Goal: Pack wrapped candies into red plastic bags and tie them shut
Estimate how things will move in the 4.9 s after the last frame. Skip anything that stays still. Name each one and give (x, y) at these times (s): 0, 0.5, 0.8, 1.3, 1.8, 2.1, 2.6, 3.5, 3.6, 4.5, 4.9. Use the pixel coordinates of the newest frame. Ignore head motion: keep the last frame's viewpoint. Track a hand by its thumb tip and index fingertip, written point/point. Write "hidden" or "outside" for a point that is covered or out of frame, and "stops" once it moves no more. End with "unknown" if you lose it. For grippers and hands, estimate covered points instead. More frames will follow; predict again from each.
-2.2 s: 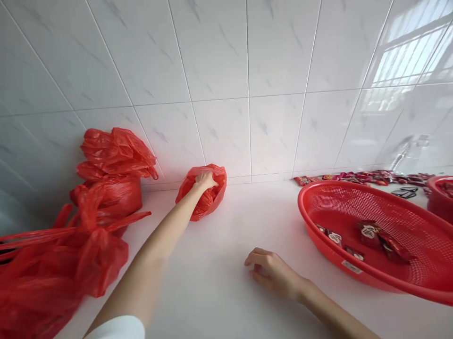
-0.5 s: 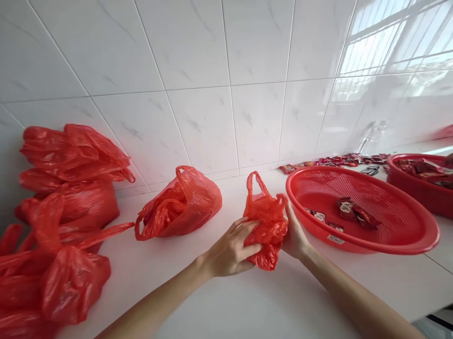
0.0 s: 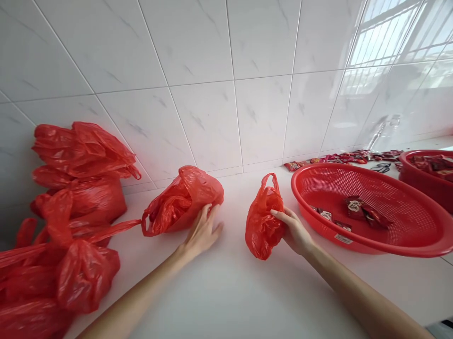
red plastic bag stuffed with spare bags: (184, 201) (165, 191) stops
red plastic bag with handles: (265, 220) (268, 214) (273, 208) (270, 211) (248, 210) (241, 209) (248, 213) (234, 217) (240, 222) (245, 218) (246, 219)
left hand: (219, 219)/(219, 206) (270, 214)/(255, 192) (273, 216)/(264, 210) (256, 206)/(254, 208) (213, 195)/(217, 185) (222, 188)/(221, 164) (249, 201)/(243, 209) (233, 212)/(229, 214) (241, 217)/(235, 216) (226, 219)/(245, 190) (229, 218)/(243, 192)
right hand: (271, 210)/(271, 215) (265, 218)/(268, 205) (263, 223)/(270, 201) (278, 207)/(278, 203) (279, 207)/(286, 211) (274, 210)/(278, 209) (267, 223)/(271, 212) (266, 222)/(268, 208) (257, 232)/(259, 203) (262, 224)/(276, 240) (250, 231)/(254, 241)

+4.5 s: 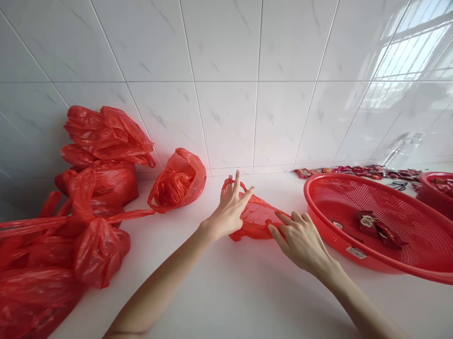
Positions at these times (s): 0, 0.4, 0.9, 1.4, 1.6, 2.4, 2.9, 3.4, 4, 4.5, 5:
red plastic bag with handles: (256, 218) (255, 219) (258, 220) (251, 217) (249, 216) (249, 227) (257, 231) (259, 229) stops
left hand: (236, 216)/(258, 190) (238, 216)/(254, 191) (247, 197)/(251, 188) (234, 225)/(235, 229) (229, 223)/(229, 225) (223, 241)/(227, 230) (252, 240)/(259, 248) (236, 230)/(240, 223) (232, 236)/(237, 236) (239, 232)/(241, 231) (228, 232)/(237, 232)
right hand: (272, 226)/(284, 243) (259, 231)/(262, 242) (258, 232)/(261, 238) (257, 227)/(267, 241) (264, 228)/(276, 243) (275, 247)/(273, 240) (278, 235)/(274, 243) (288, 241)/(275, 239) (280, 233)/(276, 234) (282, 232)/(273, 231) (287, 232)/(278, 231)

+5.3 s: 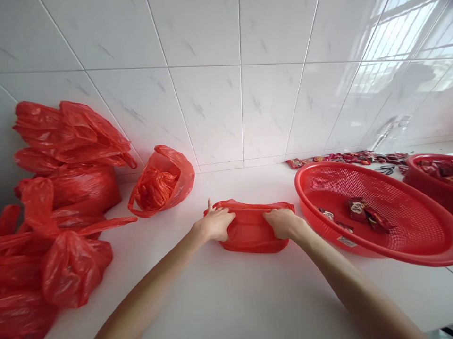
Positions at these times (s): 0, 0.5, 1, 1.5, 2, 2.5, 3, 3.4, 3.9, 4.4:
red plastic bag with handles: (252, 227) (253, 220) (250, 216) (249, 219) (249, 219) (249, 219) (249, 219) (249, 219) (251, 221) (249, 225)
handful of wrapped candies: (367, 214) (367, 214) (366, 213) (365, 212) (355, 195) (288, 182) (252, 202) (245, 217) (252, 218) (248, 219)
left hand: (224, 236)/(230, 230) (243, 228)/(246, 231) (262, 245)/(264, 229) (304, 327)/(315, 321) (303, 322)/(310, 318) (305, 323)/(312, 318) (306, 325)/(315, 322) (305, 324)/(313, 317) (243, 211)/(243, 208) (243, 221)/(250, 209)
right hand: (279, 227)/(269, 226) (275, 224)/(265, 227) (297, 193)/(282, 172) (349, 220)/(342, 201) (340, 199)/(343, 195) (279, 191)/(282, 181) (242, 210)/(241, 195) (252, 202)/(244, 194) (260, 204)/(257, 193) (258, 201)/(258, 187)

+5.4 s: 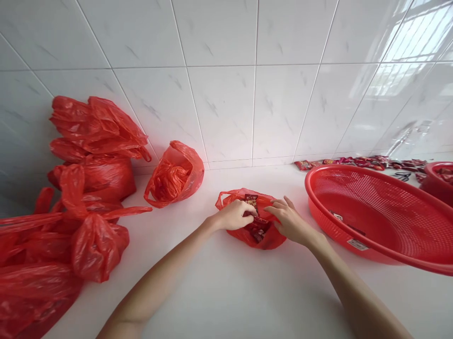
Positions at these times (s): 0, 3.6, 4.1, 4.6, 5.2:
red plastic bag with handles: (255, 221) (264, 221) (260, 218) (257, 203) (273, 197)
handful of wrapped candies: (256, 217) (259, 230) (259, 230) hidden hidden
left hand: (251, 218)/(260, 221) (248, 208)/(260, 207) (254, 217)/(258, 223) (265, 152)/(266, 153) (234, 156)/(235, 136)

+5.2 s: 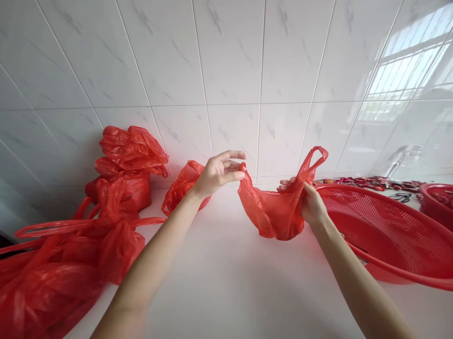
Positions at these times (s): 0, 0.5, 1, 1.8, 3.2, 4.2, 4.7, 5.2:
red plastic bag with handles: (276, 209) (269, 217) (264, 220) (267, 224) (264, 214) (266, 228) (252, 227) (257, 232)
left hand: (245, 174)/(245, 159) (252, 198)/(251, 199) (242, 176)/(249, 180) (265, 184)/(270, 182) (252, 185)/(254, 183) (266, 183)/(262, 195) (254, 173)/(252, 182) (256, 175)/(255, 189)
right hand: (295, 177)/(294, 183) (287, 182)/(288, 186) (278, 185)/(277, 190) (261, 199)/(270, 207) (276, 188)/(282, 199) (264, 198)/(265, 174) (240, 216)/(248, 220) (244, 221)/(258, 224)

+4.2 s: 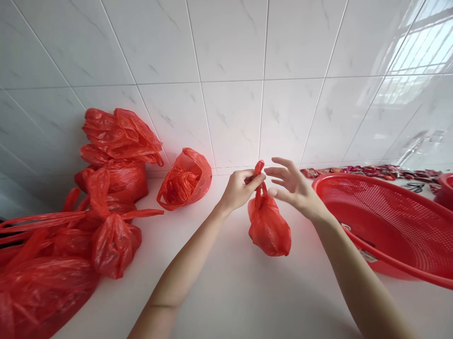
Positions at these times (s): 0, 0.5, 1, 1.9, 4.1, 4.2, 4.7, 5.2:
red plastic bag with handles: (268, 223) (253, 222) (258, 227) (263, 233) hidden hidden hidden hidden
crumpled red plastic bag: hidden hidden hidden hidden hidden hidden (185, 189) (171, 163)
left hand: (269, 174)/(264, 186) (256, 162)/(253, 173) (258, 165)/(256, 180) (256, 164)/(251, 179) unknown
right hand: (266, 191)/(268, 164) (240, 210)/(248, 213) (243, 214)/(259, 217) (240, 206)/(253, 213) (267, 242)/(265, 249) (265, 245)/(264, 252) stops

